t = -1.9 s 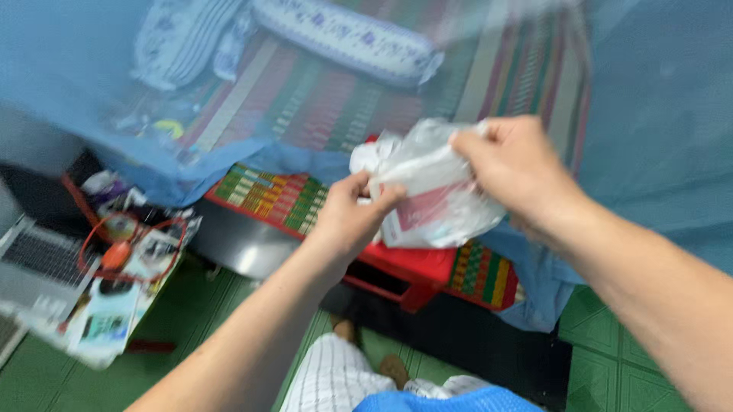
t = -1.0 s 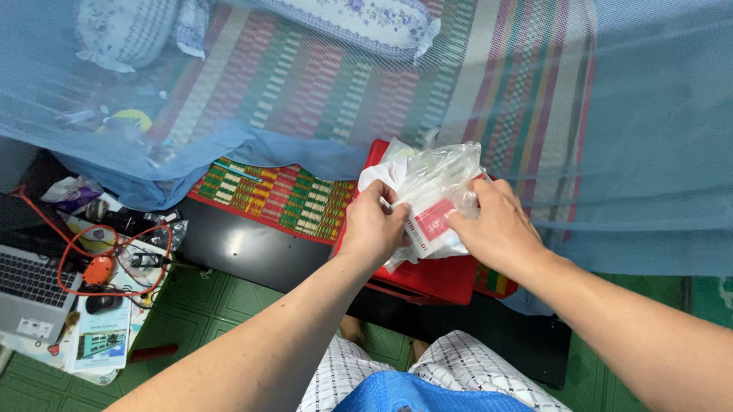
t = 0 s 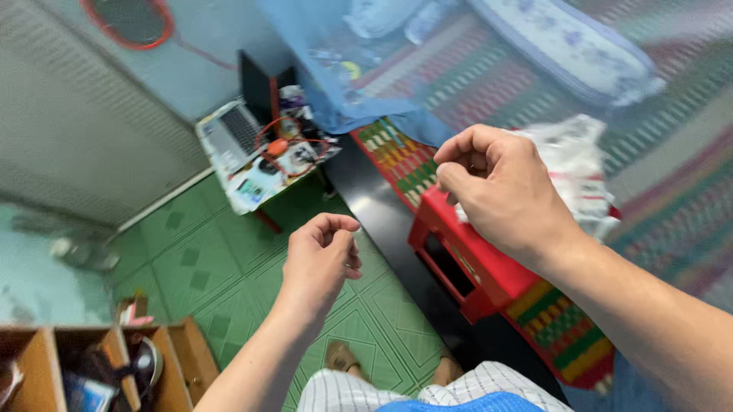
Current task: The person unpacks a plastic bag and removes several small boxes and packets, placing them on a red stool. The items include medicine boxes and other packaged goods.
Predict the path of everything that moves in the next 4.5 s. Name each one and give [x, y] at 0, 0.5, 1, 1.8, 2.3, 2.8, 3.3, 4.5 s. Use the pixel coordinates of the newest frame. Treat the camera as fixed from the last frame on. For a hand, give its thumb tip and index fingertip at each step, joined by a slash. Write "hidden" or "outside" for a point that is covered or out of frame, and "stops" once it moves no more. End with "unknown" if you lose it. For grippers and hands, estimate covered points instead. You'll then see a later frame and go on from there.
bagged green and white medicine box: hidden hidden outside outside outside outside outside [347, 263]
left hand: [346, 237]/[356, 233] outside outside outside outside outside outside [348, 238]/[346, 206]
right hand: [445, 172]/[441, 169] [161, 353]/[166, 350] outside outside outside outside outside [381, 252]/[389, 248]

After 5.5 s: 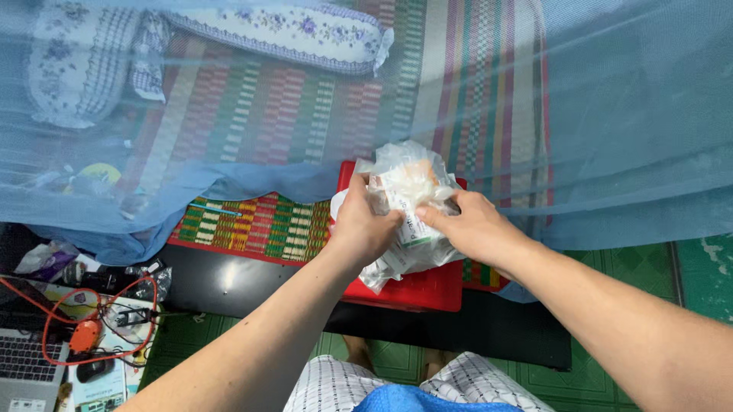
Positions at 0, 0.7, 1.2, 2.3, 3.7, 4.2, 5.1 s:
bagged green and white medicine box: [410, 197] [318, 197] stops
left hand: [400, 213]/[377, 179] [333, 232]/[282, 199] [266, 336]/[265, 306] unknown
right hand: [417, 211]/[438, 204] [430, 185]/[435, 161] [351, 244]/[332, 244] unknown

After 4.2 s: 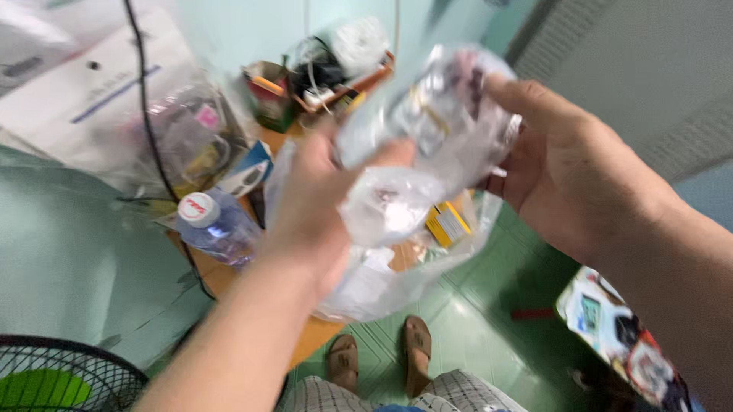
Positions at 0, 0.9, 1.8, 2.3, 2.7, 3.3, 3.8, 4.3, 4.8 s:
knotted bag of blister packs: [424, 137] outside hidden hidden hidden hidden hidden outside outside
left hand: [401, 160]/[391, 119] outside outside outside outside outside outside outside outside
right hand: [501, 89]/[457, 94] outside outside outside outside outside outside outside outside

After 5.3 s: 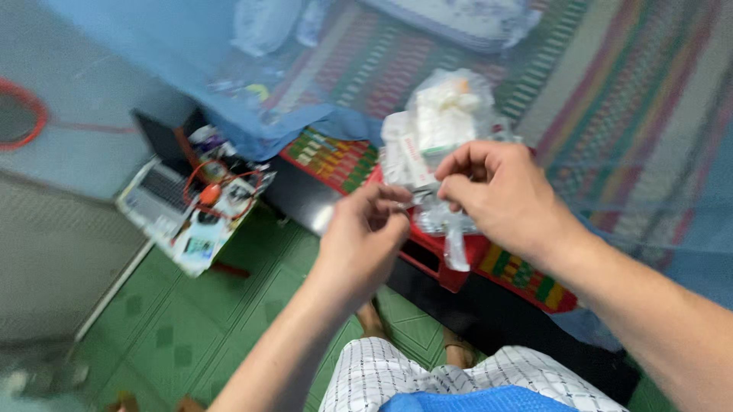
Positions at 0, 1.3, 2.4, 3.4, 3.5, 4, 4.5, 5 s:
left hand: [404, 215]/[411, 196] outside outside outside outside outside outside outside
right hand: [445, 182]/[438, 179] outside outside outside outside outside outside outside

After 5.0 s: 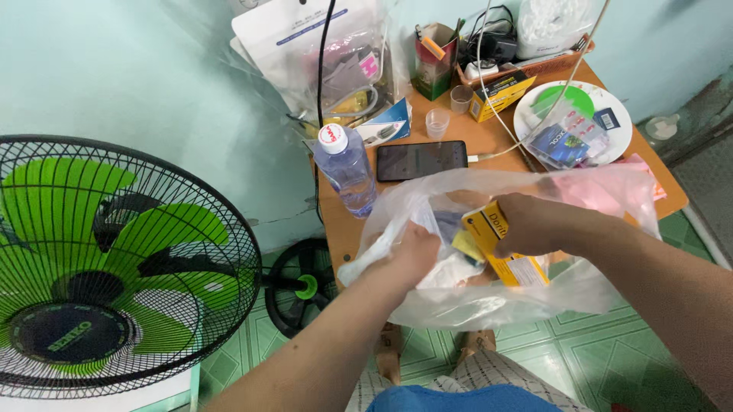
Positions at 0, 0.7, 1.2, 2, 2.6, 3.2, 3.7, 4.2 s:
large translucent plastic bag: [498, 246] [508, 221] [509, 204] [560, 233] [557, 235] [531, 235] stops
yellow Dorithricin box: [506, 244] [544, 224] [551, 172] [536, 177] [581, 156] [616, 170] [591, 199] [577, 173]
clear pouch of pills with yellow label: [460, 238] [465, 224] [483, 193] [484, 189] [518, 141] [552, 128] [513, 178] [499, 145]
folded white paper leaflet: [421, 220] [451, 194] [493, 164] [498, 131] [499, 148] [507, 257] stops
left hand: [432, 238]/[425, 229] [456, 210]/[447, 220] [480, 233]/[468, 187] [478, 186]/[491, 164] [464, 186]/[474, 169] [453, 204]/[464, 173] [497, 169]/[509, 134] [496, 162]/[505, 113]
right hand: [497, 260]/[494, 224] [536, 223]/[547, 202] [530, 178]/[552, 157] [531, 190]/[533, 184] [568, 176]/[560, 161] [604, 183]/[598, 170] [580, 210]/[556, 197] [586, 166]/[543, 148]

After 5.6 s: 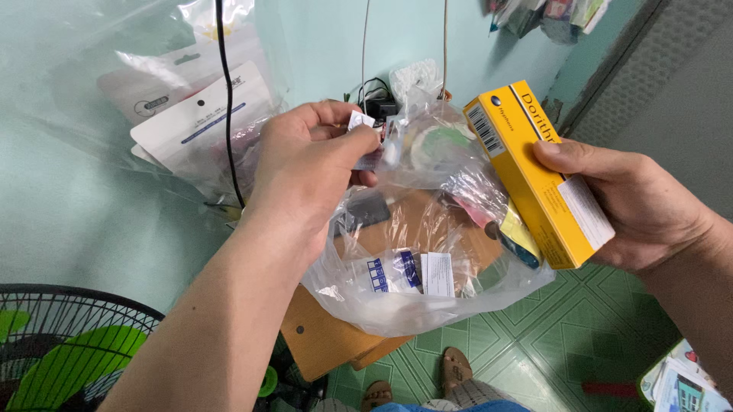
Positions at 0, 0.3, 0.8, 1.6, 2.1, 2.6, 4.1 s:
yellow Dorithricin box: [536, 175] [530, 175] [595, 135] [586, 199] [647, 355] outside outside
clear pouch of pills with yellow label: [470, 189] [468, 195] [547, 132] [541, 179] [554, 280] outside outside
small blue and white sachet: [362, 126] [370, 136] [412, 243] [427, 257] [442, 269] hidden hidden
left hand: [371, 135]/[365, 122] [381, 136]/[385, 142] [410, 252]/[408, 237] [460, 277]/[465, 267] outside/[680, 367] outside outside
right hand: [548, 149]/[507, 176] [538, 147]/[493, 171] [602, 86]/[522, 112] [582, 141]/[521, 164] [663, 335]/[615, 298] outside unknown

